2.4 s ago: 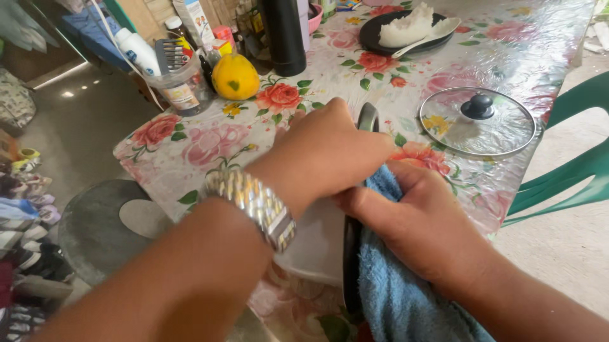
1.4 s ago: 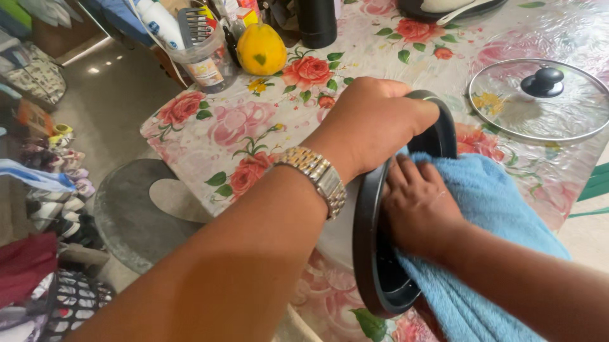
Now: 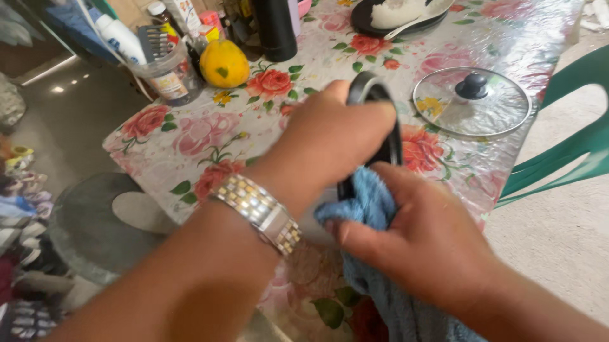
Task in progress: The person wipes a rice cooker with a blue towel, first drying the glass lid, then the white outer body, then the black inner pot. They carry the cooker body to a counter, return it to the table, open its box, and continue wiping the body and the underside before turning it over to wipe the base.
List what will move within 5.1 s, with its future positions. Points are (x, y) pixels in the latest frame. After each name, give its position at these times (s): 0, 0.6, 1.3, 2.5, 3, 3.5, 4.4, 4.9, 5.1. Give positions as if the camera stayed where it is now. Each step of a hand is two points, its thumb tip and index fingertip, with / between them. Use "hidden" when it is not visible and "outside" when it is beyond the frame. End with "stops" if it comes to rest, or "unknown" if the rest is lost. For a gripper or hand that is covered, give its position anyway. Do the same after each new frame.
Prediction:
black inner pot: (360, 157) (340, 176) (348, 171) (360, 161) (348, 131) (346, 140) (353, 130) (348, 145) (344, 153)
blue towel: (385, 266) (446, 262) (429, 214) (435, 224) (373, 220) (386, 232) (375, 221) (448, 220) (442, 192)
left hand: (375, 115)/(360, 114) (322, 111)/(326, 94) (337, 109)/(340, 109) (336, 118)/(337, 103) (329, 78)/(323, 88) (329, 82)/(328, 96) (319, 103)/(306, 64) (322, 94)/(325, 59) (334, 74)/(327, 55)
right hand: (344, 238)/(357, 202) (404, 231)/(367, 218) (350, 191)/(335, 149) (352, 219)/(362, 202) (347, 184)/(325, 170) (332, 221)/(324, 183) (349, 228)/(328, 175) (416, 189)/(376, 157) (389, 148)/(360, 100)

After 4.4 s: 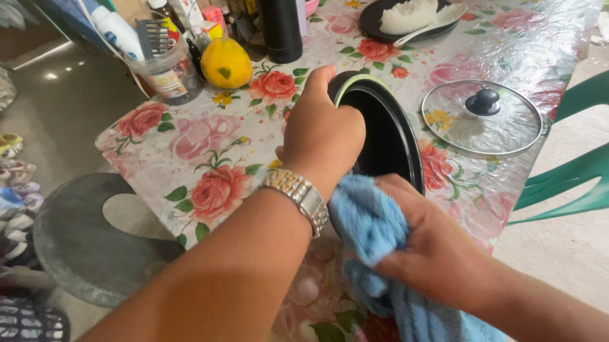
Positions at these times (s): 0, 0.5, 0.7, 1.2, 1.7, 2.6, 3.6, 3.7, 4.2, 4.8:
black inner pot: (373, 152) (365, 168) (362, 176) (369, 162) (387, 144) (378, 159) (393, 153) (392, 153) (399, 161) (374, 190)
blue towel: (395, 261) (469, 257) (465, 227) (467, 226) (442, 254) (476, 217) (465, 227) (458, 236) (460, 263) (456, 231)
left hand: (339, 121)/(327, 77) (343, 111)/(348, 73) (358, 91)/(351, 69) (366, 100)/(374, 64) (393, 85)/(383, 58) (426, 49)/(404, 62) (398, 82)/(401, 83) (399, 80)/(402, 81) (402, 80)/(390, 76) (385, 98)/(384, 103)
right hand: (365, 266)/(345, 204) (435, 219)/(392, 180) (409, 173)/(382, 119) (394, 235)/(376, 194) (386, 196)/(361, 170) (458, 166)/(435, 123) (401, 231)/(395, 203) (405, 228)/(399, 200) (375, 214)/(350, 198) (392, 170)/(383, 146)

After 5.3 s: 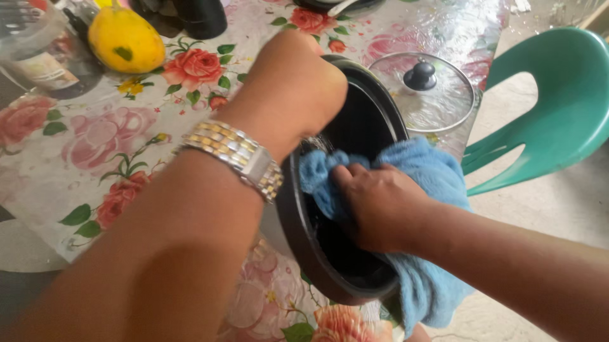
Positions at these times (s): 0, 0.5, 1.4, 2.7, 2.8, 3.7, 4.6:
black inner pot: (338, 181) (346, 161) (374, 186) (352, 203) (346, 203) (344, 202) (350, 50)
blue towel: (419, 219) (452, 256) (452, 263) (430, 222) (435, 228) (471, 257) (523, 239)
left hand: (316, 84)/(316, 76) (341, 57)/(332, 49) (371, 72)/(349, 66) (348, 54)/(338, 78) (358, 48)/(342, 75) (286, 121)/(288, 116) (306, 52)/(302, 70)
right hand: (351, 228)/(345, 179) (333, 218)/(292, 188) (358, 233)/(341, 210) (384, 173)/(339, 152) (359, 177)/(327, 163) (443, 195)/(431, 203) (496, 190)/(465, 186)

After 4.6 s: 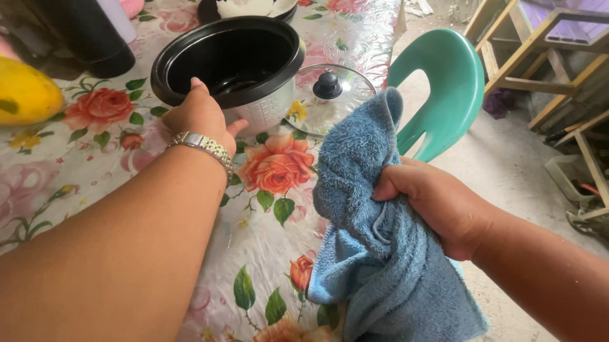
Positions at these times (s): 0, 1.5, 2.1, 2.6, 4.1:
black inner pot: (231, 74) (255, 59) (255, 59) (255, 59) hidden
blue towel: (385, 228) (553, 60) (491, 60) (452, 73) hidden
left hand: (196, 79)/(201, 96) (506, 35)/(493, 57) (412, 122)/(401, 139) (255, 182)/(182, 139) unknown
right hand: (379, 184)/(358, 185) (581, 15)/outside (433, 119)/(420, 98) (297, 186)/(258, 123) unknown

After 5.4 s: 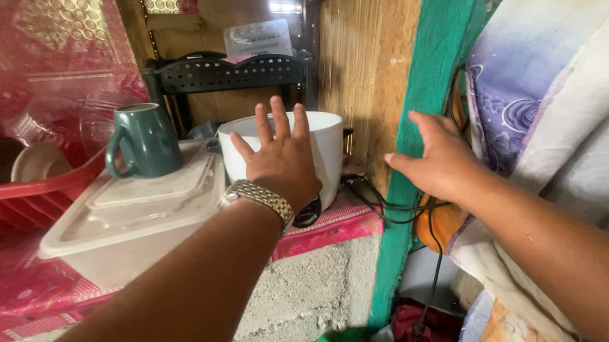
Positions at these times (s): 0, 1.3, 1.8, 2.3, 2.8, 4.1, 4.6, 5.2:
white rice cooker body: (284, 160) (315, 131) (310, 154) (344, 210) (475, 315) hidden hidden hidden
black power cord: (419, 207) (419, 207) (457, 205) (543, 266) outside hidden hidden hidden
left hand: (310, 179)/(297, 100) (323, 172)/(314, 120) (322, 199)/(312, 152) (361, 263)/(344, 193) outside/(441, 286) unknown
right hand: (392, 158)/(415, 111) (458, 57)/(453, 61) (439, 121)/(442, 111) (473, 185)/(467, 169) outside unknown

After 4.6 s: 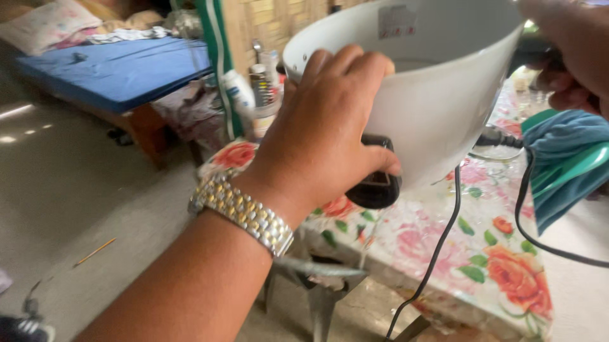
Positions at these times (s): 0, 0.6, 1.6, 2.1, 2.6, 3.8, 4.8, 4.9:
white rice cooker body: (404, 95) (439, 142) (462, 130) (462, 130) (462, 130) (462, 130) hidden hidden
black power cord: (528, 233) (598, 212) (554, 256) (592, 225) (520, 145) (535, 184) hidden hidden
left hand: (393, 168)/(389, 79) (448, 201)/(441, 155) (505, 302)/(477, 296) (587, 149)/(581, 171) unknown
right hand: (517, 44)/(512, 65) (562, 143)/(550, 142) (544, 208)/(527, 208) outside/(588, 204) (557, 166)/(550, 168) (496, 99)/(488, 95) outside outside

